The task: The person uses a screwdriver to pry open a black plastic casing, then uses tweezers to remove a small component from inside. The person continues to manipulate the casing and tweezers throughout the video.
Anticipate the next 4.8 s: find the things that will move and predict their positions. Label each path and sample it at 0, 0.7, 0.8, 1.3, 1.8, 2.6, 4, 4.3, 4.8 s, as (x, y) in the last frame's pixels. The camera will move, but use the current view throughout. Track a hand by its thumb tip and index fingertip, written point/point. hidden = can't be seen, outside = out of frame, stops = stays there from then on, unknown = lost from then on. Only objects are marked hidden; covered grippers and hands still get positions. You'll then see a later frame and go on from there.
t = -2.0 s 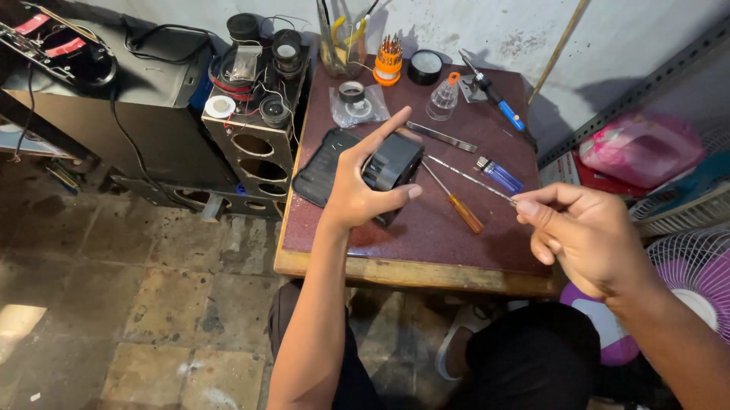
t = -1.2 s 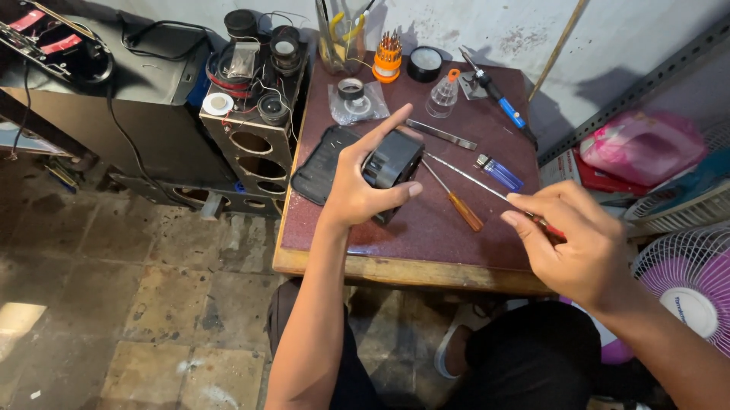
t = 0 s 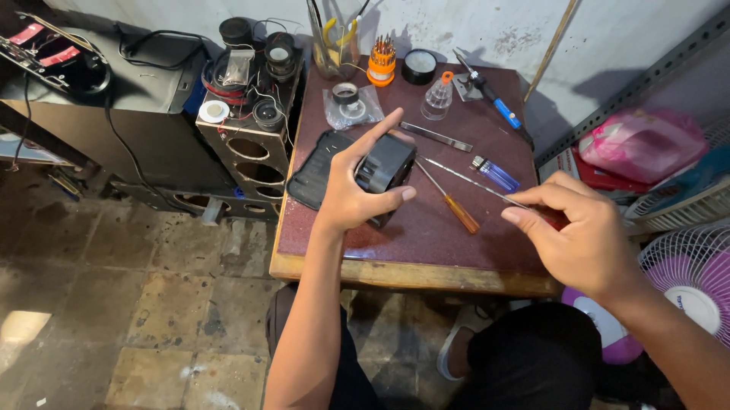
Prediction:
black plastic speaker casing: (384, 170) (376, 166) stops
long red-handled screwdriver: (520, 206) (527, 164) (528, 162) (525, 159) stops
left hand: (414, 188)/(400, 113) (402, 170)/(377, 104) (404, 170)/(379, 104) (399, 168)/(371, 104) stops
right hand: (509, 211)/(510, 201) (533, 159)/(547, 163) (533, 158)/(554, 154) (526, 155)/(540, 152) (522, 154)/(532, 151) (525, 155)/(532, 154) (523, 157)/(531, 151) (529, 149)/(531, 155) (524, 155)/(532, 152)

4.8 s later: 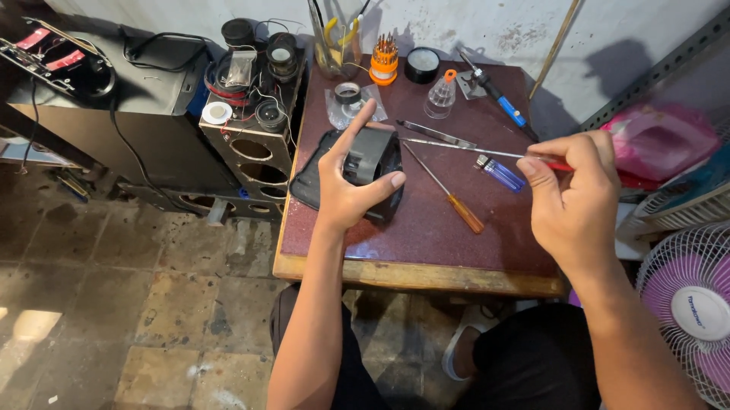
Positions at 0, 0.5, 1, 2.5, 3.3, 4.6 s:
long red-handled screwdriver: (527, 158) (526, 159) (526, 161) (525, 161) (526, 166) (528, 179)
right hand: (528, 156)/(536, 152) (523, 158)/(536, 151) (521, 160)/(534, 152) (517, 163)/(535, 149) (519, 166)/(538, 158) (529, 179)/(541, 168)

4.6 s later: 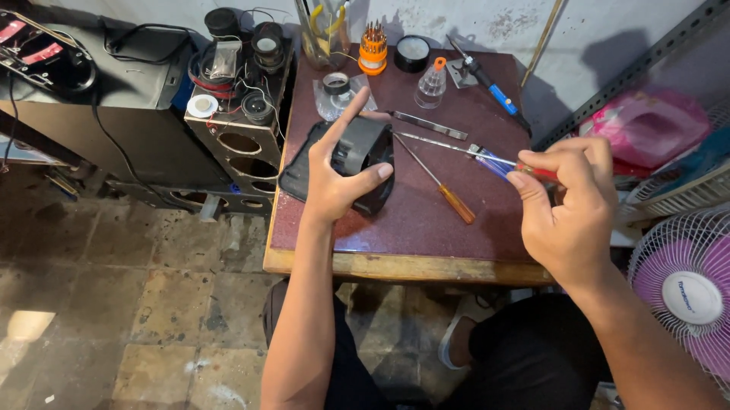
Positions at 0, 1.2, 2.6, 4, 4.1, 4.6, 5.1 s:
black plastic speaker casing: (364, 158) (364, 157) (365, 157) (370, 159) (367, 159) (390, 188) (393, 206)
long red-handled screwdriver: (517, 166) (514, 167) (514, 165) (511, 179) (514, 186) (533, 193) (530, 194)
left hand: (390, 165)/(365, 91) (389, 166)/(366, 91) (393, 164)/(366, 91) (397, 169)/(369, 92) (394, 165)/(365, 91) (357, 180)/(391, 105) (357, 197)/(415, 125)
right hand: (518, 166)/(530, 155) (516, 164)/(522, 165) (517, 168)/(531, 167) (495, 180)/(506, 173) (493, 185)/(506, 177) (524, 196)/(545, 189) (529, 201)/(549, 195)

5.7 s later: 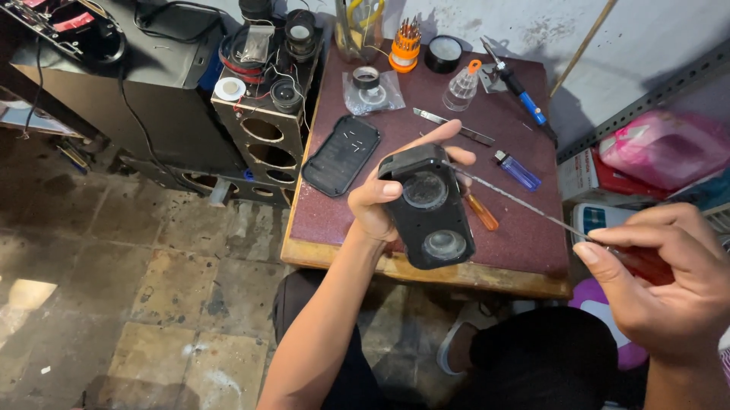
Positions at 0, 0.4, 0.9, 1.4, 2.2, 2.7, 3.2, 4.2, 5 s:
black plastic speaker casing: (428, 206) (426, 207) (428, 205) (421, 192) (425, 176) (434, 177) (435, 178) (411, 184) (419, 190)
long red-handled screwdriver: (576, 232) (577, 229) (578, 240) (590, 257) (531, 242) (536, 248) (534, 233) (482, 180) (485, 180)
left hand: (398, 189)/(457, 125) (398, 190)/(456, 125) (403, 193)/(455, 125) (421, 207)/(442, 117) (438, 209)/(456, 128) (442, 209)/(468, 138) (442, 209)/(468, 144) (358, 151)/(408, 100) (366, 160)/(414, 106)
right hand: (580, 240)/(599, 232) (579, 234)/(599, 230) (577, 243)/(597, 237) (590, 257)/(605, 254) (547, 256)/(525, 235) (544, 255)/(524, 242) (555, 245)/(536, 229) (493, 190)/(489, 186) (462, 229)/(460, 188)

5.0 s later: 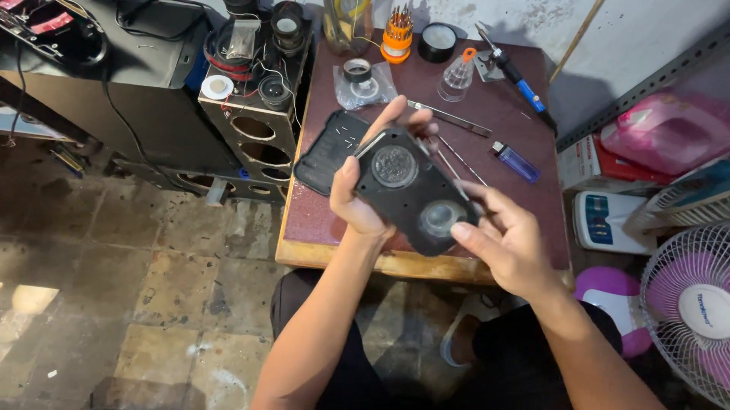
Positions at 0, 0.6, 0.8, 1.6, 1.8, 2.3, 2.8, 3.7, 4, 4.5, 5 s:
black plastic speaker casing: (413, 190) (446, 170) (446, 170) (458, 153) (462, 155) (481, 139) (411, 143) (378, 142) (382, 141) stops
slim metal utility knife: (449, 118) (449, 118) (449, 118) (449, 118) (449, 118) (449, 118) (479, 115) (500, 111) (508, 166) (491, 182) (478, 190)
left hand: (354, 162)/(403, 103) (387, 132)/(412, 100) (388, 131)/(415, 100) (451, 167)/(435, 114) (461, 172)/(441, 114) (467, 177)/(428, 107) (411, 146)/(397, 124) (340, 135)/(388, 93) (346, 132)/(390, 95) (342, 137)/(377, 92) (345, 145)/(384, 92)
right hand: (458, 228)/(456, 185) (484, 211)/(488, 168) (481, 210)/(483, 171) (463, 193)/(473, 146) (471, 160)/(459, 131) (488, 148)/(506, 117) (465, 107)/(459, 116) (490, 121)/(498, 114) (466, 171)/(459, 158) (473, 179)/(468, 176) (458, 188)/(455, 179)

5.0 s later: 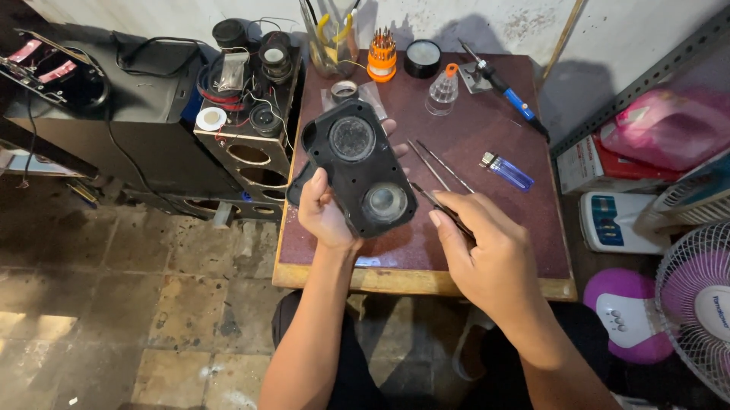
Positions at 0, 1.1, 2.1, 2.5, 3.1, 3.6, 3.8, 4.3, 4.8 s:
slim metal utility knife: (449, 213) (450, 214) (442, 216) (448, 214) (447, 218) (449, 217) (448, 224) (447, 228) (440, 236)
left hand: (324, 173)/(361, 118) (328, 175)/(357, 116) (343, 193)/(360, 161) (334, 185)/(356, 128) (333, 180)/(356, 121) (326, 178)/(369, 125) (320, 176)/(371, 122) (323, 173)/(386, 128) (327, 162)/(391, 133)
right hand: (434, 209)/(431, 200) (433, 209)/(430, 196) (432, 215)/(417, 191) (434, 214)/(414, 189) (431, 215)/(410, 190) (441, 221)/(417, 197) (442, 226)/(419, 198) (439, 231)/(422, 206) (432, 236)/(416, 213)

